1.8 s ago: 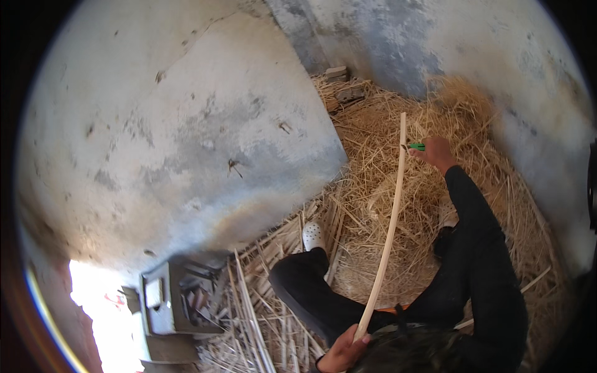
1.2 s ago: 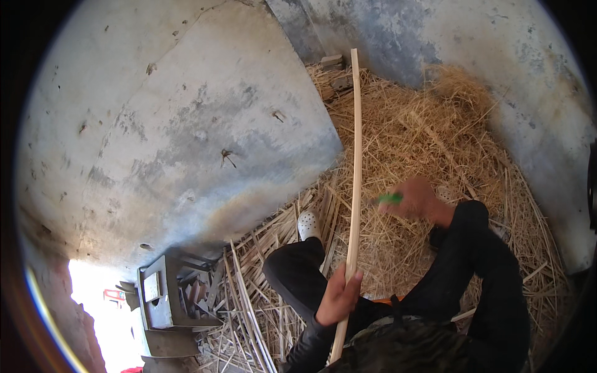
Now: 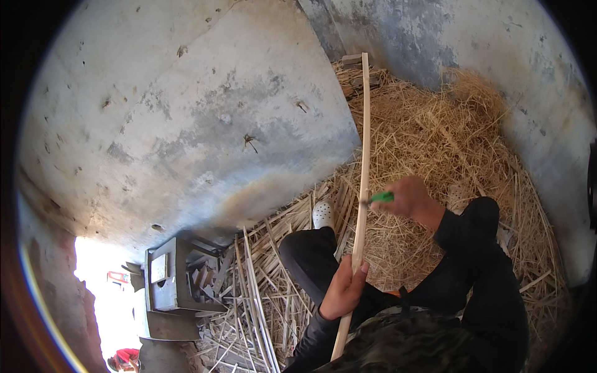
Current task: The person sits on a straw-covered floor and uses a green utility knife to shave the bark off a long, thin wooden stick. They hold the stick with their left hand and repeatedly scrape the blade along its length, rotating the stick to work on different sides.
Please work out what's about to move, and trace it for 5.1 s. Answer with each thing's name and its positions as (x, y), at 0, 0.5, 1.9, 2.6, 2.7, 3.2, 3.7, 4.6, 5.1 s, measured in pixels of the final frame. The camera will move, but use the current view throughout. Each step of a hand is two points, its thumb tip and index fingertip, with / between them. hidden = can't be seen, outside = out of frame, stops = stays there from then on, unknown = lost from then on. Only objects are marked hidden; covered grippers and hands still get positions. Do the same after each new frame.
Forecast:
long thin wooden stick: (363, 205) (369, 198) (371, 198) (378, 197) (372, 194) (396, 207) (365, 196) (381, 204) (383, 201)
green utility knife: (380, 198) (383, 183) (386, 186) (394, 163) (384, 193) (425, 125) (376, 203) (400, 148) (403, 138)
left hand: (368, 265)/(365, 267) (370, 263)/(367, 265) (364, 255)/(372, 255) (369, 267)/(373, 267) (367, 268)/(371, 269) (377, 289)/(382, 288) (359, 261)/(358, 246) (365, 278)/(363, 261) (369, 284)/(365, 266)
right hand: (371, 216)/(399, 205) (378, 194)/(404, 184) (376, 208)/(399, 205) (382, 179)/(404, 180) (379, 197)/(401, 193) (414, 127)/(434, 140) (370, 221)/(396, 209) (384, 163)/(408, 170) (393, 148)/(413, 153)

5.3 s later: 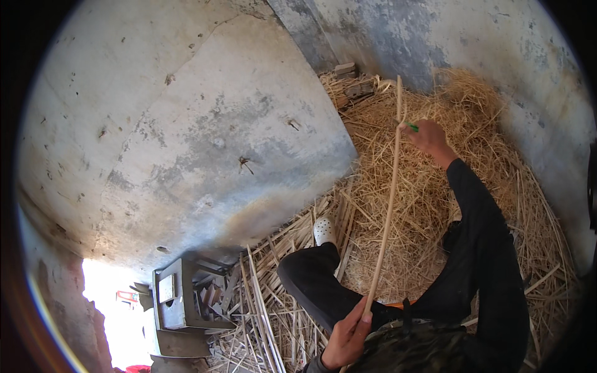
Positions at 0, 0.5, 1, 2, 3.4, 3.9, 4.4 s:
long thin wooden stick: (388, 220) (400, 222) (376, 193) (397, 226) (395, 220) (385, 223) (400, 233)
green utility knife: (411, 127) (434, 132) (413, 155) (421, 155) (420, 156) (414, 158) (437, 125)
left hand: (369, 315)/(366, 295) (368, 328)/(373, 313) (358, 289)/(362, 270) (352, 350)/(347, 343) (352, 345)/(348, 337) (349, 345)/(346, 336) (353, 350)/(351, 343)
right hand: (399, 130)/(422, 141) (437, 133)/(453, 142) (407, 156)/(429, 165) (415, 162)/(430, 157) (415, 164)/(423, 161) (409, 165)/(425, 161) (431, 122)/(447, 133)

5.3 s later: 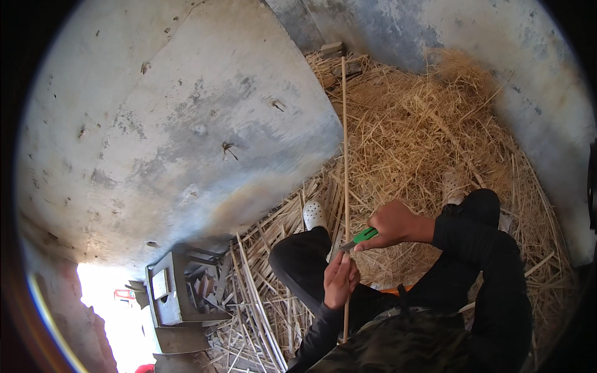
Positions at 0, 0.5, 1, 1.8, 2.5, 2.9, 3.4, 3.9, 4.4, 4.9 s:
long thin wooden stick: (347, 200) (346, 206) (346, 205) (359, 210) (386, 225) (329, 213) (345, 214) (344, 215) (345, 213) (361, 211)
green utility knife: (362, 237) (362, 205) (362, 210) (375, 170) (395, 153) (405, 144) (359, 217) (360, 189) (360, 196) (378, 143)
left hand: (346, 259)/(350, 244) (353, 264)/(344, 249) (353, 266)/(340, 248) (358, 290)/(348, 271) (334, 339)/(336, 325) (330, 287)/(338, 272) (344, 272)/(349, 256) (348, 276)/(341, 261) (351, 279)/(341, 260) (354, 307)/(347, 287)
right hand: (362, 248)/(386, 229) (356, 226)/(386, 215) (357, 228)/(387, 211) (372, 175)/(399, 173) (451, 102)/(458, 117) (397, 149)/(423, 154) (354, 228)/(382, 213) (352, 202)/(381, 195) (356, 210)/(380, 191) (370, 157)/(397, 157)

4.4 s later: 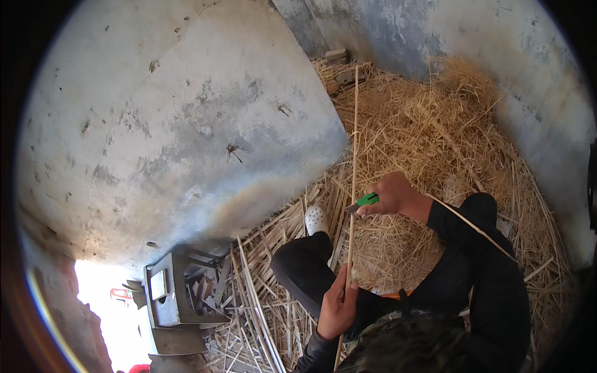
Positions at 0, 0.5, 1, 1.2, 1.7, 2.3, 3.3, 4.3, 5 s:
long thin wooden stick: (352, 217) (368, 215) (389, 224) (351, 258) (366, 212) (371, 225) (397, 225) (355, 224) (360, 225)
green utility knife: (366, 201) (384, 150) (415, 131) (464, 128) (381, 240) (387, 175) (421, 122) (366, 252) (372, 235)
left hand: (357, 282)/(346, 264) (358, 309)/(352, 290) (356, 343)/(355, 327) (344, 346)/(347, 335) (364, 288)/(368, 270) (362, 300)/(366, 281) (367, 344)/(371, 328) (350, 279)/(359, 290) (356, 288)/(364, 299)
right hand: (362, 215)/(385, 197) (377, 163)/(403, 164) (414, 127)/(431, 132) (446, 120)/(458, 136) (379, 247)/(397, 229) (373, 201)/(398, 198) (418, 118)/(437, 134) (364, 257)/(385, 235) (366, 241)/(388, 225)

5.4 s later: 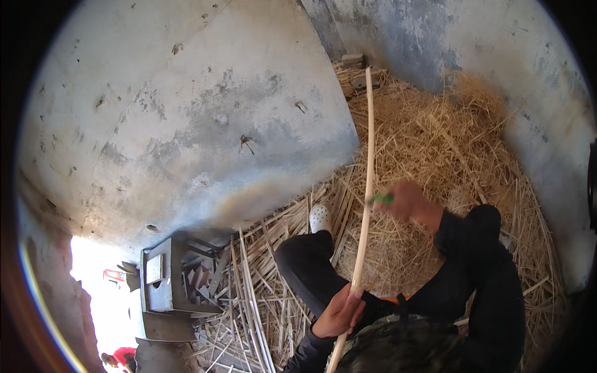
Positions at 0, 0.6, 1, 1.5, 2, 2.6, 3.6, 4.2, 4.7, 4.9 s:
long thin wooden stick: (366, 218) (405, 218) (375, 224) (360, 211) (364, 218) (372, 214) (357, 239) (370, 221) (367, 224) (383, 227)
green utility knife: (382, 199) (439, 128) (417, 164) (372, 236) (379, 190) (386, 188) (410, 172) (381, 228) (380, 216) (403, 165)
left hand: (358, 290)/(362, 299) (361, 327)/(369, 325) (356, 297)/(355, 309) (355, 269)/(358, 282) (357, 275)/(359, 287) (365, 288)/(365, 296) (355, 300)/(356, 308) (366, 284)/(367, 293) (368, 284)/(367, 288) (375, 294)/(374, 298)
right hand: (374, 196)/(398, 201) (442, 128)/(450, 129) (407, 171)/(428, 179) (367, 251)/(392, 233) (367, 208)/(388, 207) (382, 190)/(406, 185) (402, 174)/(421, 184) (377, 238)/(400, 230) (375, 225)/(397, 214) (385, 186)/(407, 194)

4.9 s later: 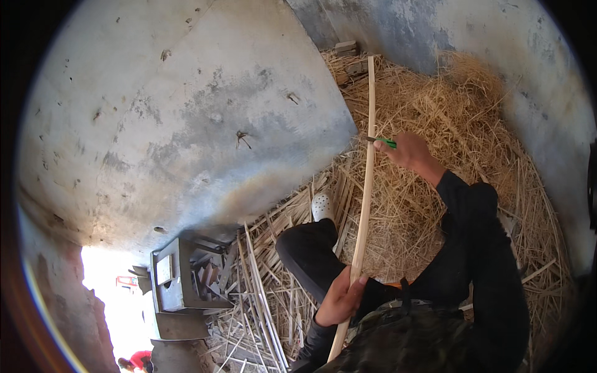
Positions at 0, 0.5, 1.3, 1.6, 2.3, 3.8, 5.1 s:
green utility knife: (386, 143) (388, 148) (453, 118) (378, 214) (365, 224) (377, 175) (375, 173)
left hand: (362, 278)/(362, 283) (370, 289)/(361, 292) (356, 312)/(356, 313) (352, 259)/(364, 255) (350, 272)/(357, 256) (359, 295)/(358, 279) (355, 267)/(355, 251)
right hand: (368, 165)/(394, 173) (376, 152)/(400, 162) (450, 117)/(461, 133) (375, 218)/(393, 207) (360, 226)/(384, 213) (373, 164)/(398, 169) (366, 196)/(392, 190)

